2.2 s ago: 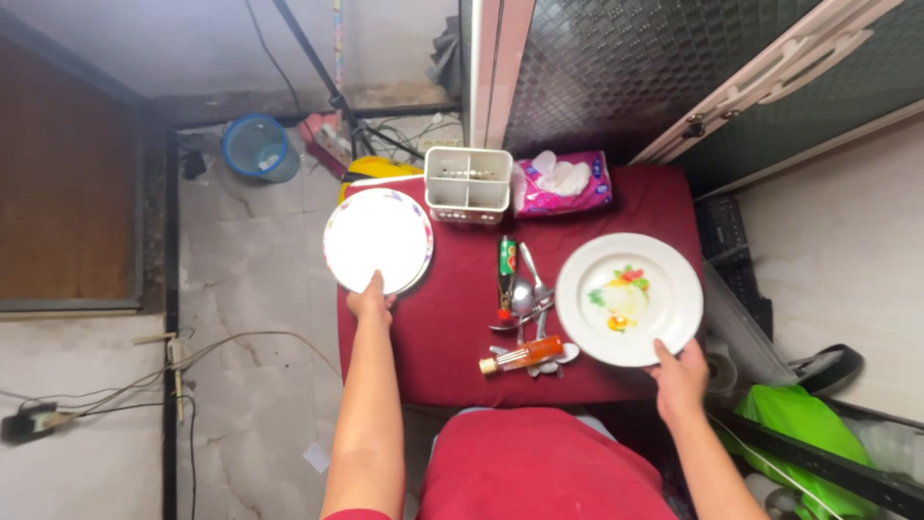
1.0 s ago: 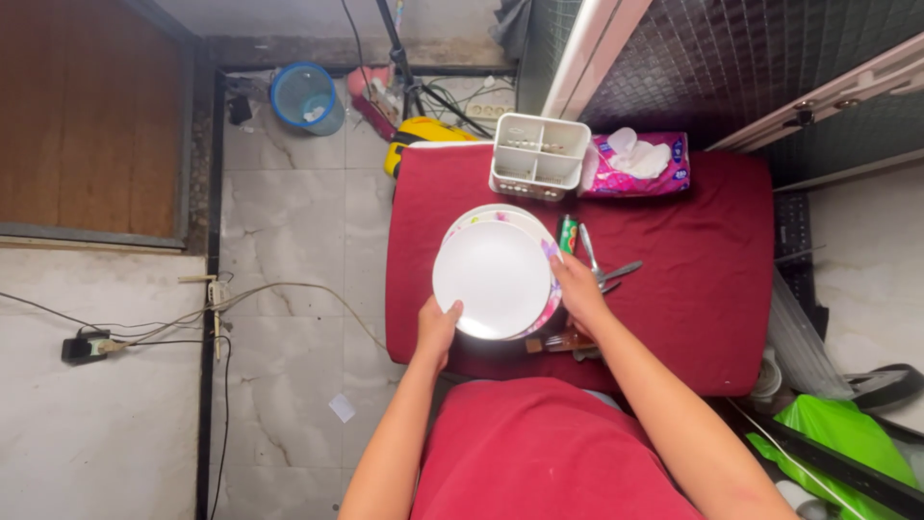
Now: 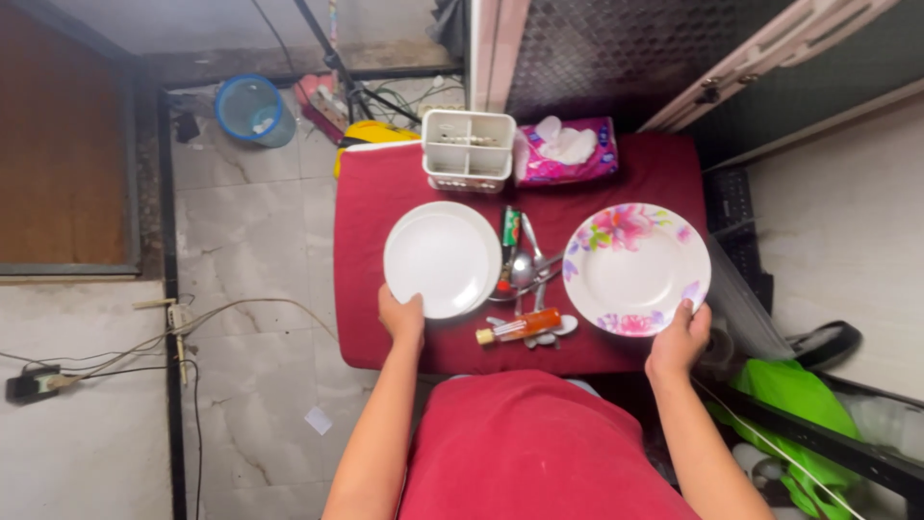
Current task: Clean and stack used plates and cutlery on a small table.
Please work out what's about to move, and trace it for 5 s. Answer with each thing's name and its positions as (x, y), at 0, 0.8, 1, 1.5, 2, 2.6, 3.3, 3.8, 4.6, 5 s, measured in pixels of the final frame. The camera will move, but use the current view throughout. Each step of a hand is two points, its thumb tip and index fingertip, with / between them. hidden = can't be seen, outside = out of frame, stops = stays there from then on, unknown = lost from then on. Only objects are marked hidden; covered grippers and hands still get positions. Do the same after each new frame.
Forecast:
large white plate with fruit print: (445, 260) (409, 248) (409, 238) stops
small plain white plate: (437, 266) (401, 237) stops
pink floral plate: (637, 270) (639, 299) (641, 298) (635, 286) stops
orange sauce bottle with yellow cap: (521, 328) (521, 328) (521, 328) (531, 325) (550, 324) (611, 311) (592, 284) (525, 260) (407, 144) (405, 155)
left hand: (416, 293)/(397, 280) (361, 263)/(342, 254) (378, 275)/(351, 266) (507, 349)/(502, 329) (570, 334)/(559, 319) (491, 214)/(479, 185) (415, 255)/(380, 248) (399, 271)/(366, 277) (367, 282)/(363, 274) (386, 293)/(388, 287)
right hand: (689, 300)/(682, 292) (674, 332)/(672, 320) (670, 335)/(669, 322) (666, 320)/(682, 297) (579, 348)/(572, 311) (629, 325)/(636, 303) (603, 298)/(612, 276) (522, 268)/(530, 248) (391, 142)/(367, 129) (380, 143)/(364, 115)

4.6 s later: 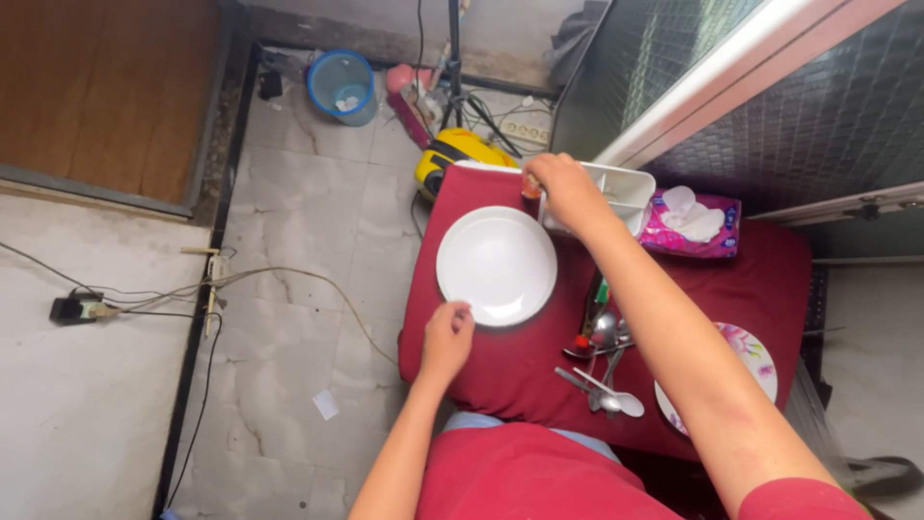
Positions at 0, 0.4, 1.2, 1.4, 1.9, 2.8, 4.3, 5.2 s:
dark sauce bottle with green label and red cap: (595, 303) (595, 303) (594, 299) (595, 290) (502, 199) (492, 188) stops
metal tablespoon: (598, 350) (598, 350) (598, 350) (598, 350) (598, 350) (598, 350) (598, 350) (585, 335)
left hand: (468, 316)/(466, 306) (486, 332)/(487, 326) (603, 359)/(601, 338) (600, 339)/(600, 327) (509, 200)/(518, 186) (507, 189)/(507, 166) (606, 428)/(602, 408) (577, 367)/(571, 362)
right hand: (546, 191)/(526, 172) (538, 190)/(531, 159) (668, 433)/(670, 409) (681, 432)/(684, 410) (701, 440)/(703, 422) (628, 397)/(630, 373) (712, 473)/(709, 444) (687, 463)/(683, 440)

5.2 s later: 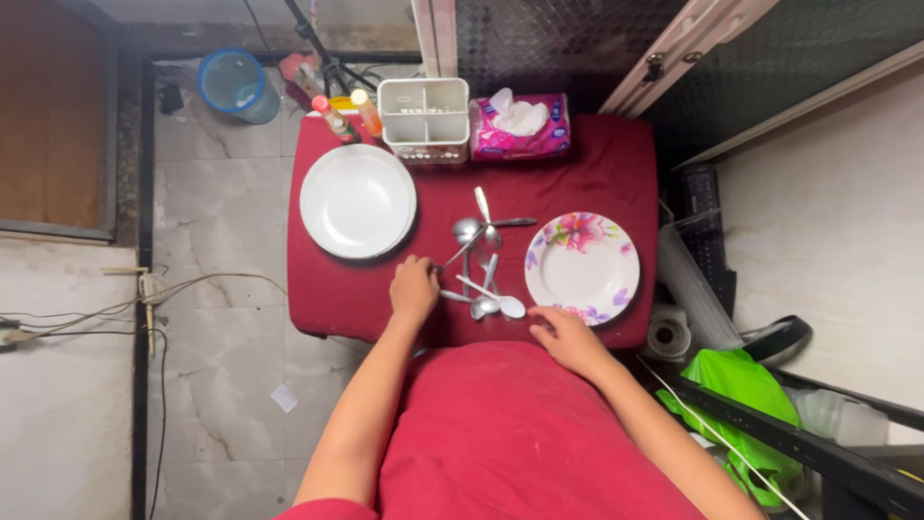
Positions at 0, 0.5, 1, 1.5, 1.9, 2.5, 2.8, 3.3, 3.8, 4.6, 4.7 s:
pink floral plate: (582, 269) (582, 269) (582, 269) (582, 269) (582, 269) (588, 271) (559, 265) (569, 261) stops
white plastic spoon: (495, 296) (497, 277) (494, 266) (491, 246) (513, 242) stops
metal dinner fork: (489, 273) (489, 273) (484, 280) (491, 256) (594, 275) (610, 275) (610, 275) (542, 258) (608, 251) (583, 276) (581, 274)
metal tablespoon: (462, 250) (439, 260) (439, 267) (452, 270) (524, 298) (547, 325) (528, 315) (515, 315) (540, 302) (538, 267) (536, 268)
left hand: (434, 271)/(429, 269) (406, 298)/(407, 291) (405, 307)/(409, 299) (419, 304)/(425, 292) (475, 300)/(490, 285) (522, 313)/(528, 307) (495, 307)/(503, 298) (477, 314)/(489, 309) (523, 288)/(524, 267) (524, 270)/(529, 239) (517, 279)/(521, 261)
right hand: (533, 329)/(531, 311) (496, 314)/(494, 297) (490, 293)/(495, 284) (510, 271)/(504, 259) (592, 302)/(585, 291) (618, 292)/(648, 266) (594, 288)/(616, 256) (537, 279)/(544, 268) (588, 268)/(590, 257) (577, 295)/(578, 277) (572, 296)/(576, 276)

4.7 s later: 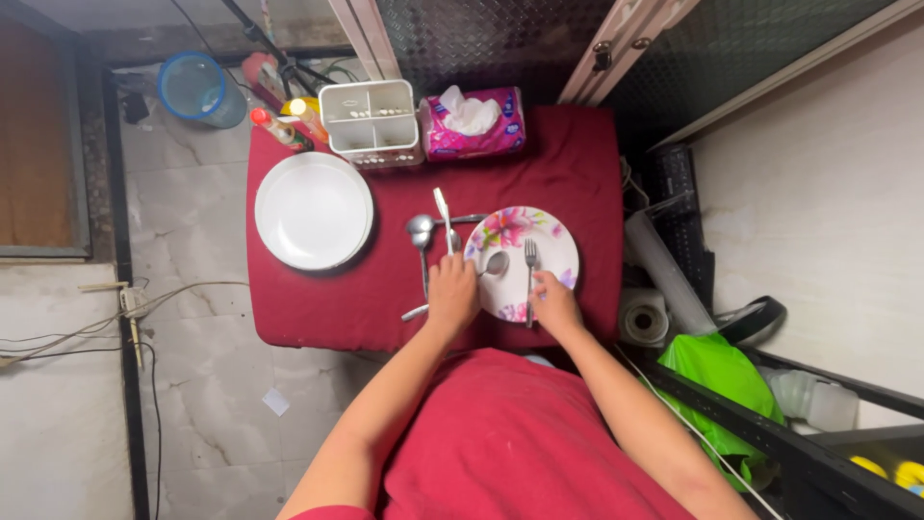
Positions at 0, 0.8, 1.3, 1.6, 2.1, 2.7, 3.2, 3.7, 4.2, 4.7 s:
white plastic spoon: (449, 231) (449, 231) (449, 231) (449, 231) (449, 231) (447, 237) (414, 184) (385, 137) stops
metal tablespoon: (487, 272) (512, 276) stops
left hand: (469, 283)/(473, 264) (502, 310)/(504, 301) (494, 305)/(492, 293) (432, 317)/(427, 316) (432, 282)/(425, 270) (447, 261)/(438, 252) (345, 133)/(346, 108) (402, 229)/(395, 199) (426, 280)/(410, 274) (415, 270)/(411, 271)
right hand: (531, 296)/(535, 275) (532, 298)/(533, 280) (533, 304)/(538, 284) (543, 319)/(550, 301) (537, 333)/(544, 311) (525, 327)/(523, 308) (512, 310)/(512, 288) (523, 317)/(521, 299) (507, 329)/(505, 311) (484, 331)/(484, 315)

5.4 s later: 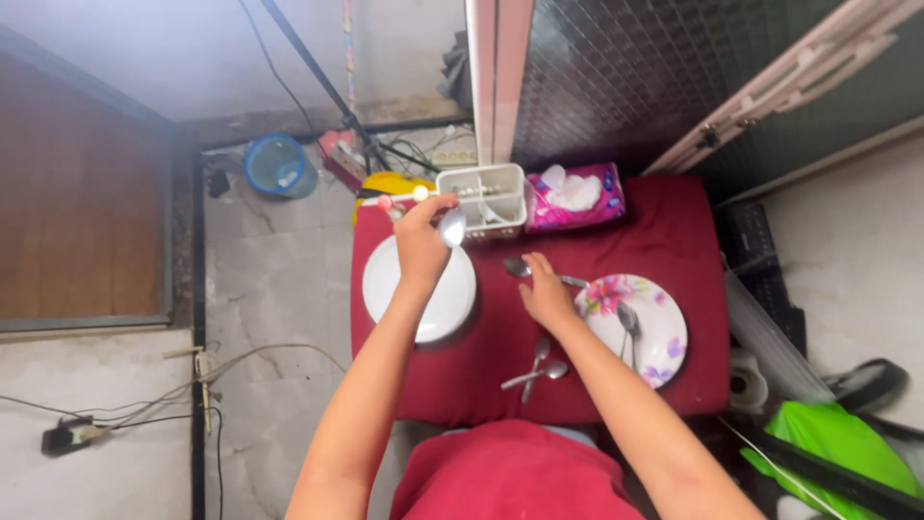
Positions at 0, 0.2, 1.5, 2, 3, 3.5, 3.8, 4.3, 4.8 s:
round metal soup spoon: (449, 227) (449, 194) hidden hidden hidden hidden hidden hidden hidden
metal tablespoon: (546, 274) (549, 273) (483, 178) hidden hidden hidden hidden hidden hidden
small metal teaspoon: (536, 376) (536, 376) (536, 376) (552, 371) (548, 336) (439, 304) (440, 250) (447, 216) hidden
small metal dessert fork: (536, 365) (536, 365) (536, 365) (536, 365) (564, 350) (487, 203) (481, 208) hidden hidden
metal teaspoon with shiny broad handle: (554, 286) (554, 286) (554, 286) (554, 286) (554, 286) (554, 286) (549, 283) (542, 277) (520, 300)
left hand: (451, 212)/(453, 198) (446, 192)/(449, 179) (455, 371)/(465, 365) (548, 376)/(535, 349) (557, 350)/(553, 345) (432, 313)/(429, 307) (425, 262)/(423, 252) (450, 218)/(443, 208) (481, 346)/(482, 328)
right hand: (521, 284)/(526, 254) (516, 282)/(512, 254) (483, 176)/(483, 166) (595, 330)/(593, 327) (571, 345)/(565, 338) (490, 205)/(483, 198) (482, 212)/(482, 203) (537, 310)/(543, 281) (535, 313)/(536, 297)

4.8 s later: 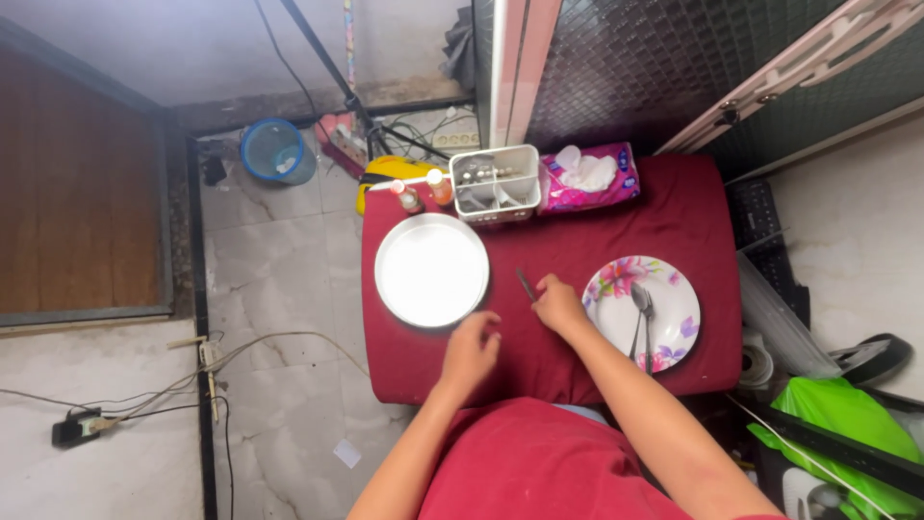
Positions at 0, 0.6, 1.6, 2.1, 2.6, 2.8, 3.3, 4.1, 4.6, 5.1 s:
metal teaspoon with shiny broad handle: (528, 287) (502, 258) hidden hidden hidden hidden hidden hidden hidden hidden
white paper tissue: (589, 173) (589, 173) (589, 173) (595, 175) (605, 171) (579, 254) (563, 365) (604, 369) (729, 360) (696, 369)
left hand: (496, 335)/(496, 317) (503, 257)/(509, 245) (574, 332)/(570, 315) (591, 348)/(585, 321) (611, 336)/(605, 312) (592, 328)/(556, 293) (569, 370)/(565, 364) (568, 366)/(577, 347) (635, 380)/(637, 369) (673, 394)/(666, 379)
right hand: (545, 301)/(545, 284) (563, 307)/(559, 296) (605, 251)/(625, 215) (597, 212)/(608, 183) (626, 214)/(630, 184) (617, 311)/(605, 280) (634, 365)/(634, 341) (646, 386)/(644, 353) (763, 365)/(755, 347) (701, 377)/(695, 367)

